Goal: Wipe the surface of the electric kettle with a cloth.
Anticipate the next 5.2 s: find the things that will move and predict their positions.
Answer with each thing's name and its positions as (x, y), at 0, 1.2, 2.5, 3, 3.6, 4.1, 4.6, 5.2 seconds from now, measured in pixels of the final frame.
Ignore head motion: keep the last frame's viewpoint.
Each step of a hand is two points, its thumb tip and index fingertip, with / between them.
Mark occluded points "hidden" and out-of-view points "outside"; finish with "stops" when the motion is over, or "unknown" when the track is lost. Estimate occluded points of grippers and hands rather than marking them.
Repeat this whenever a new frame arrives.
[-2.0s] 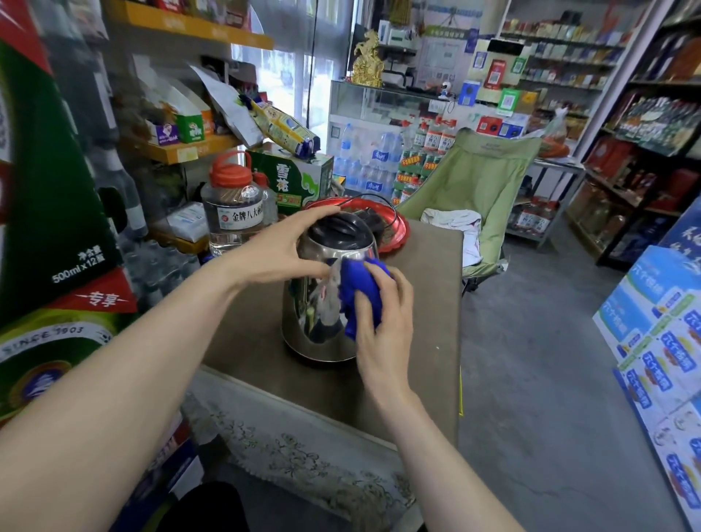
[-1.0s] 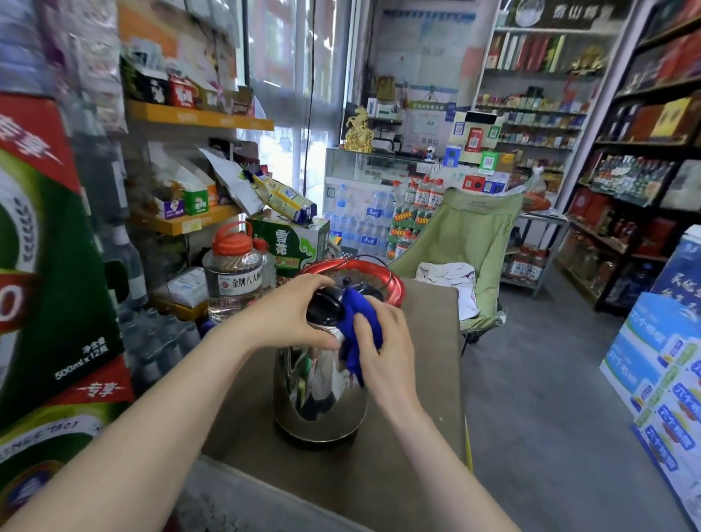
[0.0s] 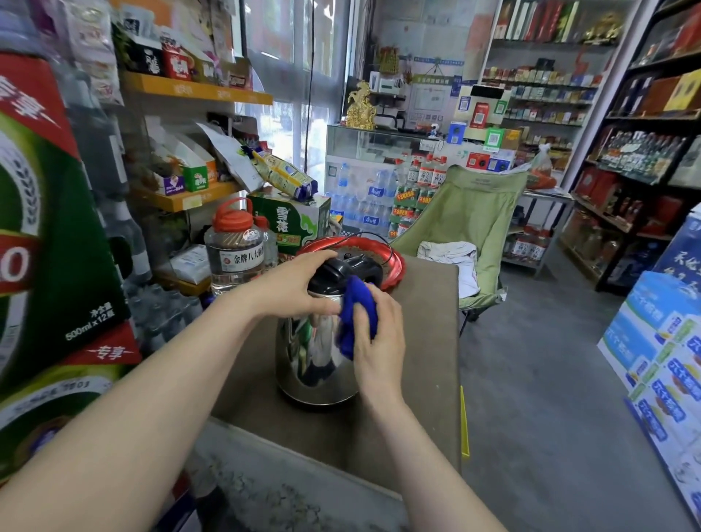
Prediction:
stainless steel electric kettle: (321, 332) (332, 339) (340, 325) (349, 317) (360, 249) (361, 251) (356, 242) (367, 245)
blue cloth: (356, 313) (377, 317) (367, 392) (368, 326) (379, 253) (393, 264) (429, 243) (400, 208)
left hand: (343, 306)/(339, 249) (346, 309)/(359, 257) (355, 308)/(337, 280) (312, 268)/(302, 257) (313, 154)/(324, 173) (308, 149)/(321, 177) (271, 155)/(286, 173) (293, 145)/(306, 168)
right hand: (362, 305)/(363, 284) (381, 316)/(389, 294) (374, 378)/(369, 364) (366, 330)/(370, 298) (358, 261)/(360, 225) (371, 274)/(367, 239) (445, 239)/(440, 216) (390, 209)/(394, 173)

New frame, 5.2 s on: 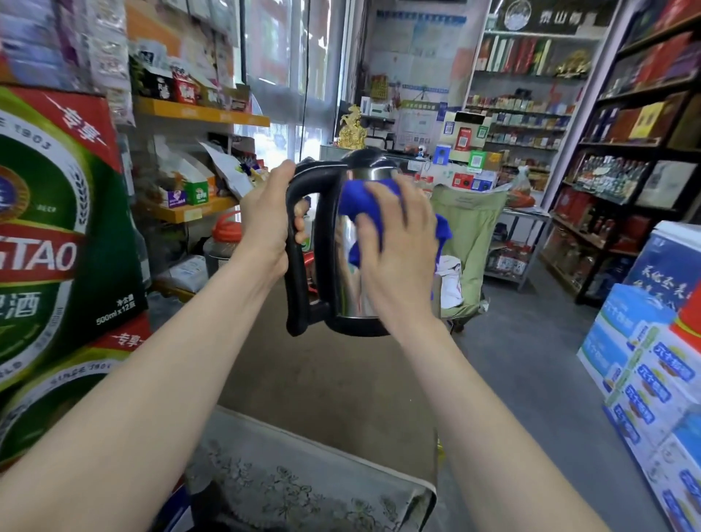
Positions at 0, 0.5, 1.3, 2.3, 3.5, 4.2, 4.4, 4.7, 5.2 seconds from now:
stainless steel electric kettle: (353, 243) (361, 255) (362, 268) (351, 315) (334, 326) (319, 325) (312, 326) (313, 323) (321, 331)
blue cloth: (378, 214) (390, 222) (398, 224) (385, 319) (382, 346) (360, 360) (342, 312) (351, 355) (352, 296)
left hand: (294, 164)/(304, 182) (305, 170)/(313, 190) (321, 184)/(331, 198) (329, 266)/(325, 257) (360, 312)/(327, 266) (327, 309)/(312, 260) (324, 306)/(304, 264) (324, 298)/(297, 264) (310, 272)/(318, 281)
right hand: (370, 214)/(373, 187) (393, 216)/(395, 191) (405, 218)/(405, 196) (394, 310)/(393, 292) (382, 320)/(373, 314) (371, 335)/(367, 327) (354, 296)/(354, 279) (364, 335)/(360, 326) (354, 291)/(349, 272)

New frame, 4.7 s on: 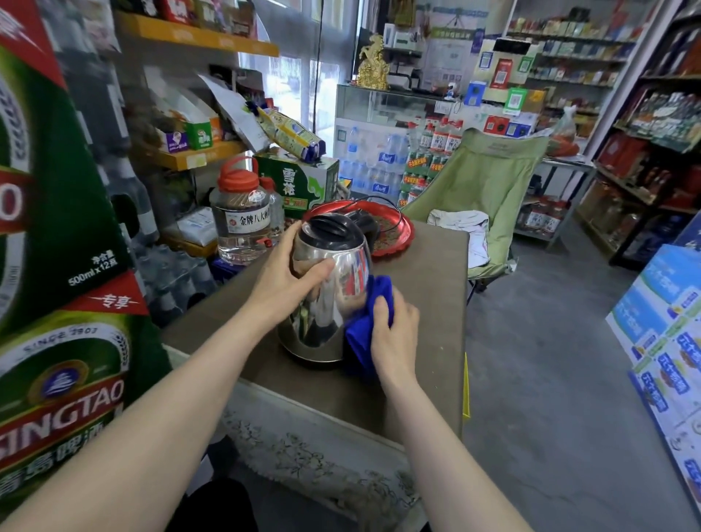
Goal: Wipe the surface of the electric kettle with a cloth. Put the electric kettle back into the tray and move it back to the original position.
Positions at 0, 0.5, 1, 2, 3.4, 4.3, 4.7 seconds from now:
stainless steel electric kettle: (325, 289) (335, 299) (331, 274) (326, 277) (384, 133) (416, 165) (370, 170)
blue cloth: (368, 324) (372, 259) (363, 283) (396, 370) (388, 395) stops
left hand: (338, 260)/(306, 218) (320, 228)/(331, 239) (315, 198)/(324, 216) (308, 204)/(302, 204) (365, 94)/(353, 103) (395, 189)/(379, 183) (381, 204)/(354, 191)
right hand: (384, 301)/(379, 291) (374, 253)/(369, 228) (332, 305)/(324, 279) (381, 353)/(382, 328) (446, 109)/(452, 112) (464, 135)/(467, 139) (415, 150)/(418, 152)

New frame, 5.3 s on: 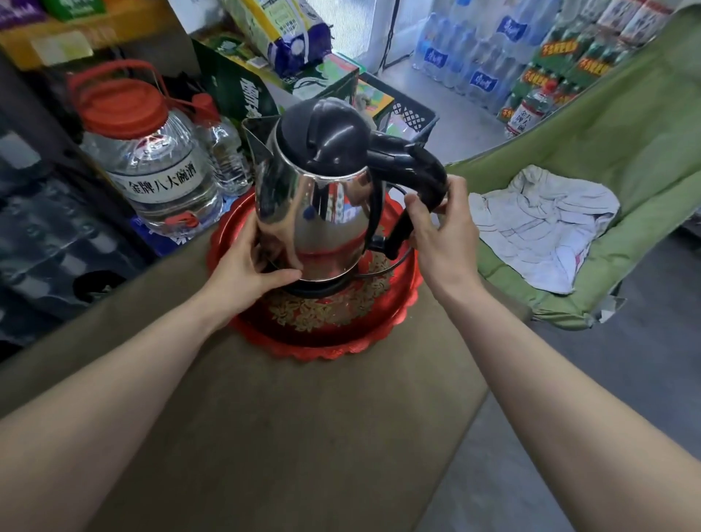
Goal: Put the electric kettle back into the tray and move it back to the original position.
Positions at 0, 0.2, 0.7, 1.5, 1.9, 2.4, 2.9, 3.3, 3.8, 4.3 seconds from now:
stainless steel electric kettle: (320, 197) (319, 194) (316, 209) (312, 213) (300, 210) (285, 250) outside hidden hidden hidden
round red tray: (318, 287) (318, 287) (318, 287) (318, 287) (328, 283) (320, 340) outside hidden hidden hidden
black kettle base with cord: (320, 287) (320, 287) (320, 287) (320, 287) (330, 284) (326, 346) hidden hidden hidden hidden
left hand: (303, 276)/(276, 206) (304, 278)/(272, 203) (295, 292)/(271, 220) (244, 281)/(202, 251) (245, 261)/(219, 273) (217, 325)/(179, 327) outside unknown
right hand: (413, 195)/(423, 189) (409, 195)/(422, 189) (399, 224)/(416, 216) (443, 232)/(459, 212) (395, 232)/(403, 239) (406, 273)/(416, 279) outside/(360, 499) unknown

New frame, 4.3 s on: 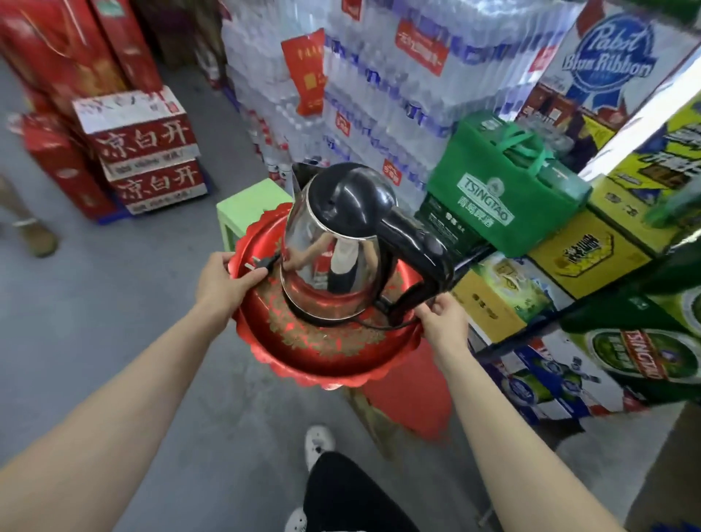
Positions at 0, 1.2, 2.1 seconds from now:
stainless steel electric kettle: (340, 243) (130, 41) (109, 87)
round red tray: (326, 313) (136, 89) (110, 109)
black kettle base with cord: (326, 320) (132, 90) hidden
left hand: (266, 268)/(243, 262) (89, 52)/(76, 51) (84, 95)/(79, 102)
right hand: (413, 303)/(421, 313) (186, 79)/(192, 84) (143, 106)/(141, 101)

